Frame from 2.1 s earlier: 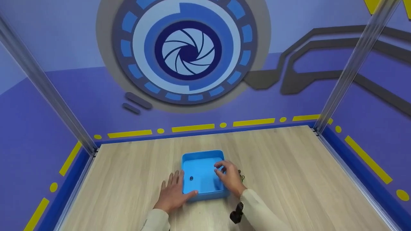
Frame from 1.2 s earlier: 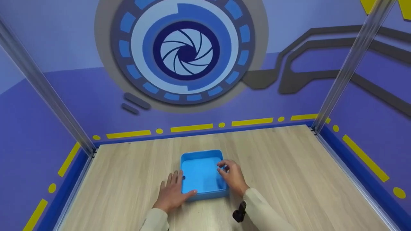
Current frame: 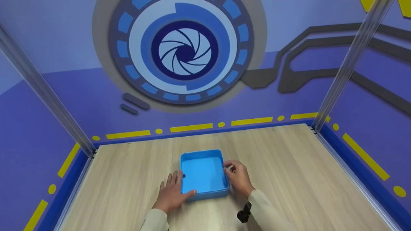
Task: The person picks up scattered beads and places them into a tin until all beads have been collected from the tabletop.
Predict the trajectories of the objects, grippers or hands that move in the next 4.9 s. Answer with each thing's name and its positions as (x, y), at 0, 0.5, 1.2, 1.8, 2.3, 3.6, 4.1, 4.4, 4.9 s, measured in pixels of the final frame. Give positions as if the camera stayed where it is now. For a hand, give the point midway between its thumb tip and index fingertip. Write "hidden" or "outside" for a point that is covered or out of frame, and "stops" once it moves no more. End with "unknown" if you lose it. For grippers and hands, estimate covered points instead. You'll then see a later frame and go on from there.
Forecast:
right hand: (226, 168) (229, 168) (232, 168) (237, 168) (240, 167) (243, 173) (243, 175) stops

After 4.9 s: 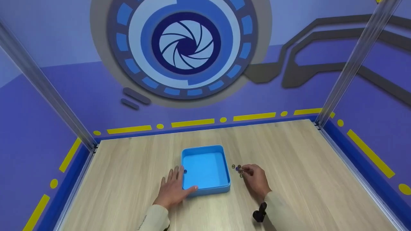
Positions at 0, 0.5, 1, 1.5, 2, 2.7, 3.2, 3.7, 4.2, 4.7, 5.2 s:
small greenish glass bead: hidden hidden hidden hidden (244, 172) (244, 171) (243, 169) (242, 168) (239, 167) (238, 165) (237, 164)

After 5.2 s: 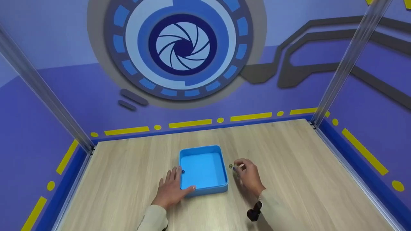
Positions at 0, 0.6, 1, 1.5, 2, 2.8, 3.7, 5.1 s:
small greenish glass bead: (234, 164) (232, 163) (230, 162) (227, 161) (225, 162) (222, 163) (218, 164) (212, 165)
right hand: (237, 167) (235, 166) (232, 165) (230, 164) (228, 165) (224, 165) (220, 166) (214, 168)

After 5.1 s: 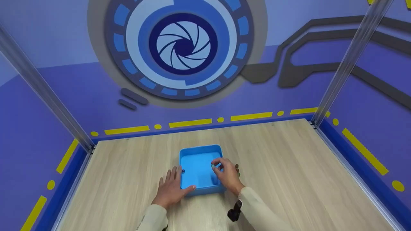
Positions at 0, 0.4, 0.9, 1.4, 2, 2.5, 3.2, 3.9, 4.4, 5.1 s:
small greenish glass bead: (213, 165) (211, 165) (209, 166) (207, 167) (204, 167) (202, 167) (200, 167) (200, 168) (189, 182) (189, 182)
right hand: (215, 168) (213, 168) (211, 168) (209, 169) (207, 169) (205, 169) stops

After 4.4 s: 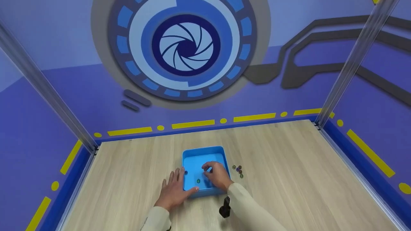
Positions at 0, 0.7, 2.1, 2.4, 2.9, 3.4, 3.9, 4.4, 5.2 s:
right hand: (205, 172) (207, 171) (211, 170) (212, 170) (214, 169) (216, 168) (218, 168) (219, 168) (225, 166)

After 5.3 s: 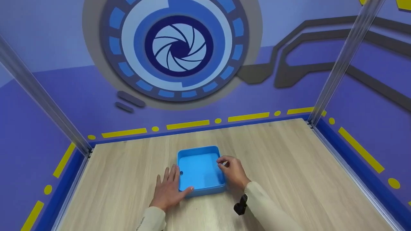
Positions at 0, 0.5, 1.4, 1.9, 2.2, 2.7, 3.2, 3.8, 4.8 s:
right hand: (220, 165) (225, 165) (230, 165) (231, 166) (233, 166) (235, 167) (237, 168) (238, 169) (240, 173)

